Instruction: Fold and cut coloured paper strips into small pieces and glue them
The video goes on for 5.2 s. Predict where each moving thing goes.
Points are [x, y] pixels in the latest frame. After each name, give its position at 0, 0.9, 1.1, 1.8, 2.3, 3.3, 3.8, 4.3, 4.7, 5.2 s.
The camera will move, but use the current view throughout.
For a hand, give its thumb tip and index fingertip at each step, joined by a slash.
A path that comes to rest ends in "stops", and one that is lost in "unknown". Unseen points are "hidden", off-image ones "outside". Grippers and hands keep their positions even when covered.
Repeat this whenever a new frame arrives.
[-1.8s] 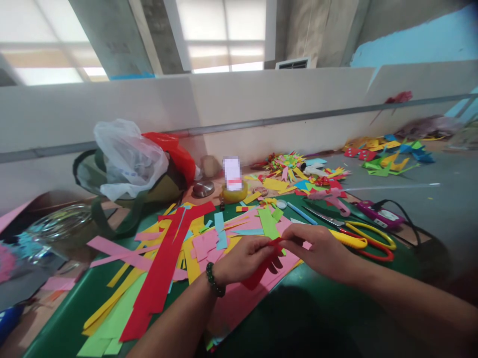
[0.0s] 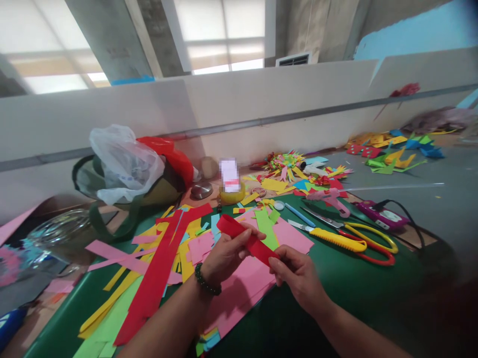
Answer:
red paper strip: [248, 242] [245, 237] [243, 237] [240, 247] [243, 288] [238, 253] [239, 254] [238, 253] [244, 258] [244, 262]
yellow utility knife: [330, 237] [330, 237] [330, 237] [330, 237] [330, 237] [325, 232] [308, 248] [307, 249] [300, 249] [288, 247]
left hand: [254, 230]/[257, 233] [241, 215]/[247, 218] [238, 213]/[245, 216] [236, 213]/[242, 218] [281, 260]/[276, 291] [256, 229]/[255, 241] [255, 227]/[256, 238] [253, 227]/[254, 238] [260, 233]/[259, 251] [262, 239]/[265, 255]
right hand: [268, 257]/[272, 269] [259, 258]/[267, 269] [258, 259]/[266, 270] [255, 270]/[261, 278] [262, 257]/[268, 263] [328, 235]/[332, 233] [311, 255]/[304, 237] [312, 256]/[305, 239] [303, 255]/[297, 239] [293, 252]/[288, 237]

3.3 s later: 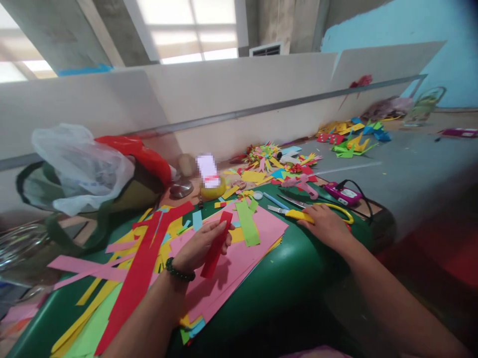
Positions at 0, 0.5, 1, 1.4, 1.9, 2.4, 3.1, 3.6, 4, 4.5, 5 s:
red paper strip: [217, 245] [217, 246] [216, 245] [222, 249] [222, 252] [212, 262] [226, 241] [248, 203] [212, 225] [223, 229] [226, 228]
yellow utility knife: [297, 215] [278, 231] [278, 231] [271, 233] [262, 232] [293, 214] [297, 223] stops
left hand: [232, 220]/[233, 232] [229, 219]/[234, 229] [227, 219]/[232, 229] [235, 224]/[237, 241] [237, 228]/[242, 243] [233, 228]/[238, 242] [239, 229]/[238, 232] unknown
right hand: [300, 218]/[304, 216] [281, 237]/[276, 222] [282, 237]/[277, 224] [275, 238]/[270, 225] [267, 237]/[263, 224] [290, 220]/[287, 207] [243, 231]/[245, 222] [249, 206]/[247, 208] [222, 253]/[220, 259] [221, 224]/[229, 225] [222, 220]/[228, 219]

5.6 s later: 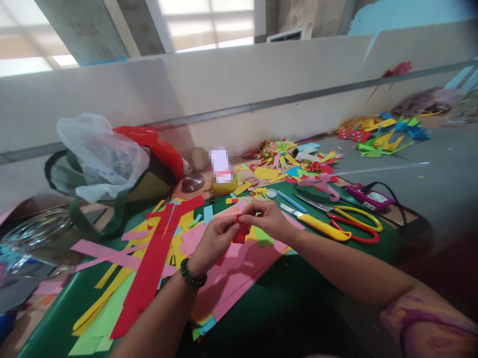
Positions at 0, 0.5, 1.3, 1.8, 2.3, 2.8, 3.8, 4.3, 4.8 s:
red paper strip: [240, 230] [240, 228] [234, 218] [235, 226] [234, 228] [233, 230] [227, 224] [226, 211] [230, 217]
yellow utility knife: [317, 225] [317, 225] [317, 225] [317, 225] [313, 221] [303, 237] [300, 235] [285, 221] [285, 221]
left hand: [247, 223]/[249, 230] [245, 225]/[245, 236] [237, 214]/[237, 218] unknown
right hand: [236, 218]/[240, 219] [236, 220]/[241, 222] [236, 229]/[246, 232] [240, 233]/[245, 243] [311, 225]/[312, 220] [309, 238]/[293, 229] [301, 232]/[290, 227] [269, 206]/[268, 199] [230, 174]/[229, 169]

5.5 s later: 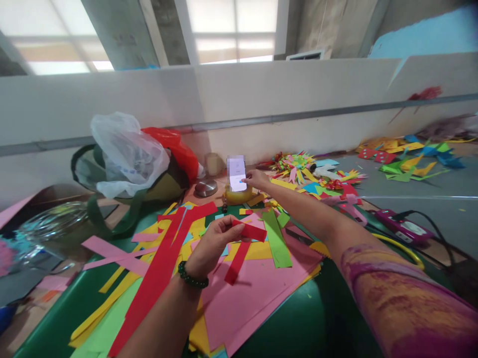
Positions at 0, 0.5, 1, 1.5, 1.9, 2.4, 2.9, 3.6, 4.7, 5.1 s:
right hand: [242, 180]/[245, 179] [244, 171]/[243, 174] [242, 163]/[243, 169] [240, 167]/[242, 168] [239, 171]/[241, 168] [241, 161]/[244, 170] [240, 164]/[244, 170] [238, 164]/[244, 171] [240, 174]/[240, 171] unknown

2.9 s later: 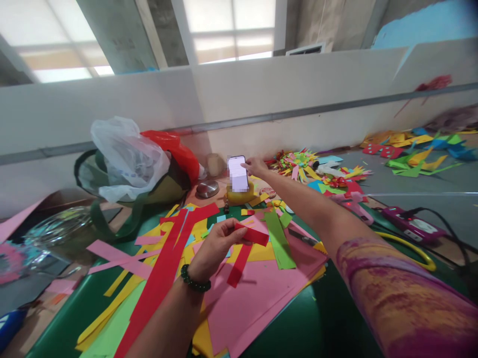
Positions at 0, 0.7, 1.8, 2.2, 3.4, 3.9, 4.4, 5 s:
red paper strip: [255, 236] [255, 236] [256, 237] [255, 237] [254, 218] [257, 220] [244, 227] [214, 252]
red paper strip: [240, 263] [240, 263] [240, 263] [240, 263] [240, 263] [248, 259] [171, 212] [201, 219]
left hand: [251, 227]/[245, 234] [251, 228]/[245, 235] [253, 230]/[246, 237] [253, 230]/[245, 236] [244, 221]/[239, 226] [249, 256]/[249, 248] [180, 201]/[176, 207] [212, 209]/[210, 206]
right hand: [240, 164]/[245, 170] [239, 164]/[245, 171] [241, 174]/[241, 171] unknown

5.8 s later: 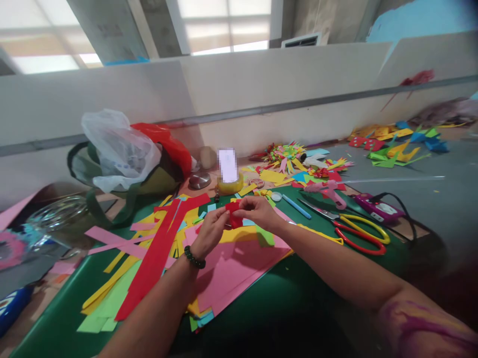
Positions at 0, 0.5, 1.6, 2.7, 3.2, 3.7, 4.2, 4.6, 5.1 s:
red paper strip: [234, 214] [237, 220] [242, 212] [227, 213] [231, 217] [237, 221] [236, 220] [240, 223] [224, 210]
yellow utility knife: [317, 233] [317, 233] [317, 233] [306, 228] [300, 235] [292, 240] [290, 237] [275, 238] [293, 244]
left hand: [237, 210]/[236, 220] [241, 209]/[240, 225] [246, 221]/[244, 227] [238, 212]/[235, 215] [242, 216]/[240, 221] [246, 222]/[245, 226] [245, 221]/[245, 224] [252, 228]/[247, 233] [233, 208]/[233, 215]
right hand: [232, 212]/[241, 213] [234, 214]/[239, 208] [239, 204]/[244, 203] [311, 228]/[312, 234] [299, 237]/[289, 233] [289, 243]/[279, 239] [289, 239]/[280, 235] [277, 241]/[272, 240] [295, 242]/[286, 240]

